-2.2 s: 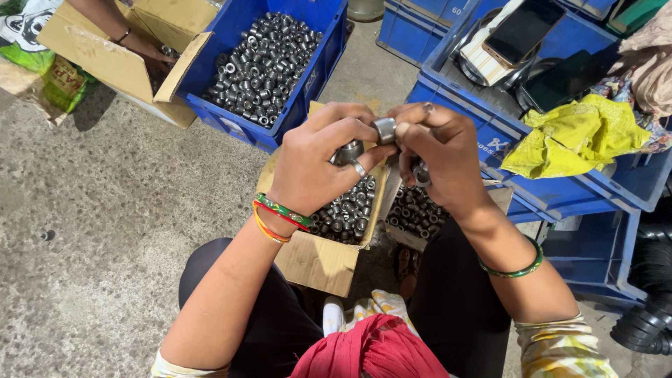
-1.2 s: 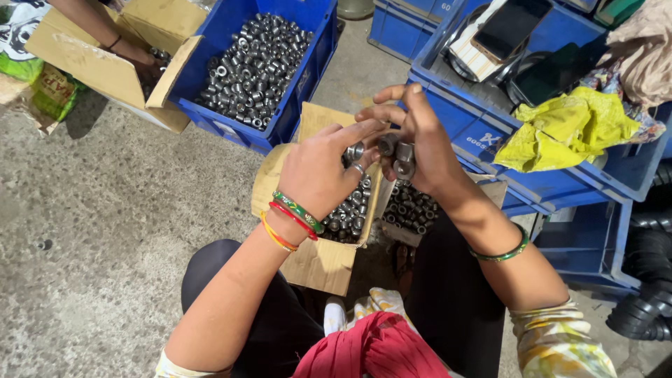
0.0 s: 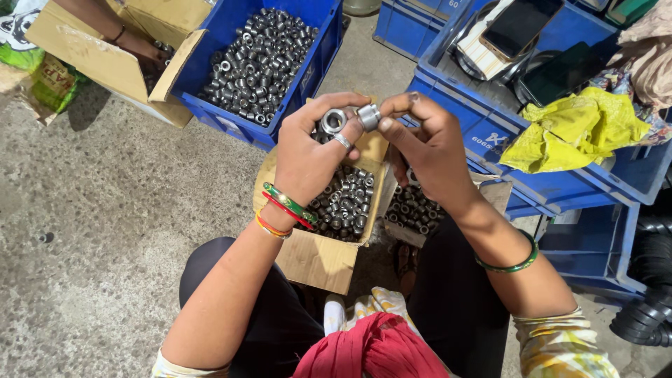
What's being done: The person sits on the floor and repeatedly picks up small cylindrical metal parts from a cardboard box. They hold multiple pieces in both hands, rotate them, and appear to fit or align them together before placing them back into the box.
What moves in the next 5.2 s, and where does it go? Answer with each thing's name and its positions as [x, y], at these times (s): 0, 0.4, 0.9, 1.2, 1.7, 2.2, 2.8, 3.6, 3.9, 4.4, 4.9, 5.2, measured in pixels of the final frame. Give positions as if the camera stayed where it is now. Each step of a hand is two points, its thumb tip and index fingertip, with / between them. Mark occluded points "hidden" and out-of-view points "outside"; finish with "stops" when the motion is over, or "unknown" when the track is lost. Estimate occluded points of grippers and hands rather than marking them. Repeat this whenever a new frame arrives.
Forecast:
handful of cylindrical metal parts: [333, 125] [346, 156] [344, 146] [335, 135] [354, 162] [336, 139] [351, 160] [349, 161] [349, 157] [337, 141] [347, 157] [329, 134]
cylindrical steel bushing: [368, 117] [377, 115] [381, 119] [381, 120] [380, 119] [379, 125] [383, 121] [382, 116] [382, 118] [377, 119] stops
left hand: [361, 124]/[366, 103] [354, 114]/[378, 120] [364, 129]/[376, 114] [370, 143]/[371, 108] [357, 114]/[387, 125] [375, 150]/[376, 113] [361, 121]/[385, 115] [359, 120]/[382, 111] [361, 120]/[383, 106] [368, 139]/[373, 102] [357, 120]/[375, 104] [367, 137]/[370, 102]
right hand: [383, 123]/[380, 121] [395, 122]/[395, 119] [400, 127]/[393, 121] [400, 125]/[388, 125] [401, 124]/[394, 119] [399, 125]/[390, 129] [402, 129]/[394, 123] [403, 123]/[393, 124] [404, 125]/[394, 121] [397, 122]/[385, 124] [396, 119]/[389, 119] [392, 124]/[381, 124]

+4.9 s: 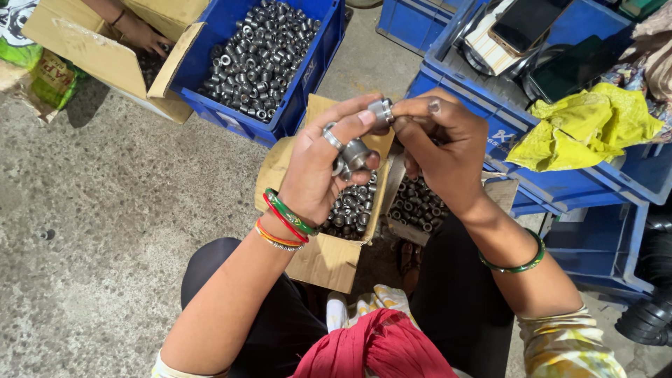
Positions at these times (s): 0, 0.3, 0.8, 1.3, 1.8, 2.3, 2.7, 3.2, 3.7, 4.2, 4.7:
handful of cylindrical metal parts: [352, 156] [333, 132] [360, 161] [383, 183] [391, 190] [368, 158] [363, 154] [351, 148] [355, 152] [353, 150] [350, 149]
cylindrical steel bushing: [381, 112] [378, 114] [366, 126] hidden hidden hidden hidden hidden hidden hidden hidden
cylindrical steel bushing: hidden hidden hidden [435, 141] [426, 149] [392, 106] [394, 112] stops
left hand: [362, 119]/[381, 102] [372, 136]/[376, 99] [356, 100]/[394, 103] [409, 153]/[416, 148] [414, 152]/[425, 148] [382, 127]/[389, 115] [384, 133]/[390, 118] [381, 131]/[386, 121] [377, 126]/[388, 122] [384, 133]/[388, 126] [380, 128]/[386, 124]
right hand: [402, 118]/[394, 118] [398, 122]/[386, 122] [391, 123]/[395, 120] [485, 70]/[457, 72] [472, 81]/[456, 71] [417, 108]/[413, 111] [409, 114]/[402, 113] [402, 121]/[406, 117] [403, 130]/[405, 120] [407, 119]/[406, 119] [401, 130]/[406, 115]

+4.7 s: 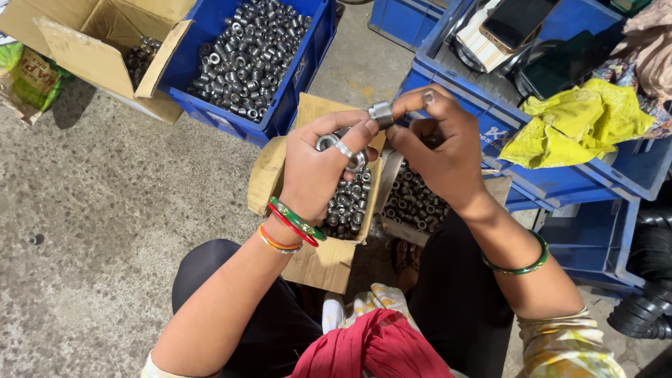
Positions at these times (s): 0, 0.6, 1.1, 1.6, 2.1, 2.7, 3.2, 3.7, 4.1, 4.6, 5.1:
handful of cylindrical metal parts: [341, 150] [352, 158] [336, 142] [336, 141] [340, 151] [350, 144] [334, 143] [337, 152] [347, 161] [331, 144] [329, 144]
left hand: [371, 128]/[377, 124] [358, 121]/[372, 124] [376, 131]/[377, 124] [377, 132]/[378, 124] [367, 127]/[375, 125] [378, 143]/[372, 118] [366, 132]/[371, 126] [369, 141]/[374, 126] [364, 121]/[376, 126] [365, 133]/[368, 119] [364, 135]/[367, 126]
right hand: [393, 130]/[398, 114] [389, 126]/[390, 118] [395, 117]/[389, 121] [393, 114]/[392, 117] [389, 126]/[391, 117] [400, 109]/[383, 118] [390, 129]/[389, 118] [392, 131]/[394, 124] [385, 136]/[389, 126] [386, 123]/[384, 118] [388, 118]/[384, 119]

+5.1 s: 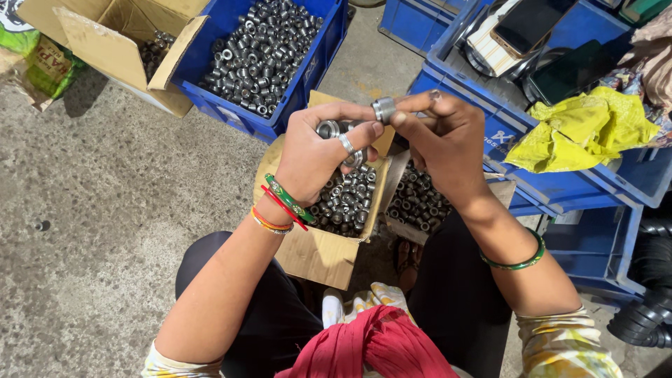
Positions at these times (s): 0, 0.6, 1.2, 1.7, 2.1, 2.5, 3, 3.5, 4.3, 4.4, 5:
handful of cylindrical metal parts: [340, 139] [356, 142] [339, 133] [353, 153] [342, 141] [359, 144] [354, 155] [350, 138] [357, 135] [359, 141] [344, 135]
cylindrical steel bushing: [384, 109] [389, 120] [389, 111] [385, 116] [387, 114] [389, 118] [388, 113] [394, 111] [392, 123] [393, 118] [420, 102]
left hand: [375, 130]/[378, 123] [386, 147]/[382, 126] [378, 132]/[380, 124] [365, 115]/[378, 122] [377, 125]/[380, 125] [385, 143]/[383, 125] [363, 122]/[377, 125] [385, 138]/[378, 116] [371, 145]/[375, 134] [375, 146]/[375, 126] [346, 95]/[367, 99]
right hand: [399, 116]/[394, 116] [404, 113]/[399, 126] [402, 125]/[400, 118] [393, 130]/[396, 118] [401, 124]/[395, 121] [403, 107]/[398, 127] [397, 127]/[401, 119] [406, 121]/[399, 119] [409, 106]/[401, 134] [413, 102]/[402, 130] [437, 111]/[438, 104]

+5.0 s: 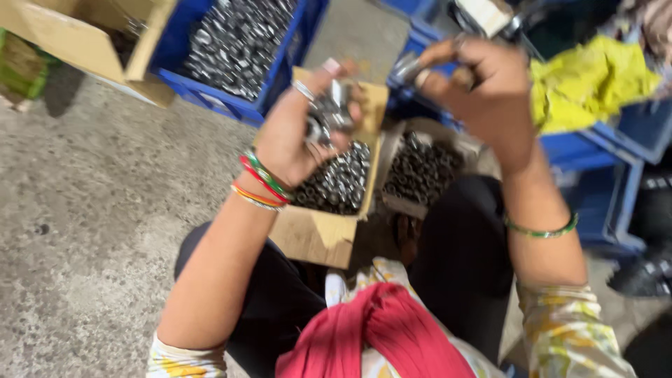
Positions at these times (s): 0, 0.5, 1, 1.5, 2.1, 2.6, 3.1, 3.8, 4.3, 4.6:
handful of cylindrical metal parts: [330, 113] [311, 105] [330, 116] [333, 120] [313, 102] [329, 105] [318, 104] [323, 103] [334, 126] [317, 107]
cylindrical steel bushing: hidden hidden [385, 56] [357, 71] [359, 73] [367, 74] [365, 74] [373, 72] [372, 89] [375, 81]
left hand: [328, 70]/[350, 73] [293, 63]/[318, 58] [333, 71]/[349, 73] [337, 80]/[355, 76] [349, 93]/[349, 85] [361, 98]/[354, 75] [355, 88]/[360, 86] [366, 103]/[361, 80] [350, 96]/[366, 93] [364, 103]/[364, 92]
right hand: [425, 80]/[425, 72] [475, 135]/[475, 119] [382, 72]/[398, 22] [364, 87]/[384, 50] [373, 82]/[365, 80] [384, 65]/[375, 75] [370, 88]/[372, 79] [381, 77]/[381, 77] [374, 100]/[384, 90] [380, 97]/[381, 83]

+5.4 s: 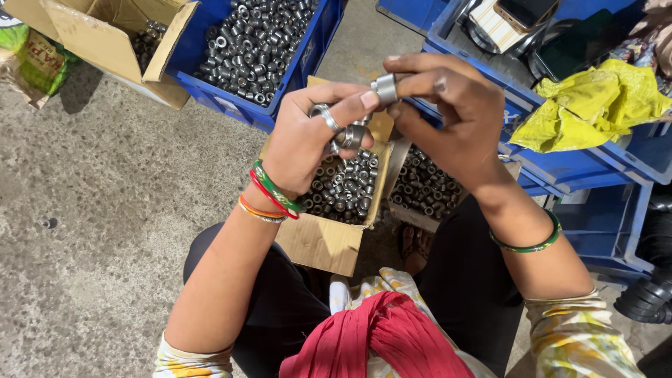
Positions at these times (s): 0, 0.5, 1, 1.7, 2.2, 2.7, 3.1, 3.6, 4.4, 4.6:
handful of cylindrical metal parts: [342, 131] [337, 114] [355, 122] [301, 63] [247, 40] hidden hidden hidden hidden hidden
left hand: [366, 101]/[379, 102] [375, 115]/[375, 98] [380, 117]/[380, 97] outside outside [359, 185]/[338, 140] [367, 199]/[341, 146] [363, 207]/[342, 148] [357, 208]/[358, 162] [355, 211]/[358, 164]
right hand: [392, 103]/[394, 89] [396, 104]/[395, 97] [409, 80]/[400, 90] [356, 60]/[355, 31] [350, 73]/[351, 44] [331, 79]/[331, 47] [336, 170]/[326, 122] [329, 170]/[319, 125] [327, 168]/[309, 134] [315, 166]/[308, 146]

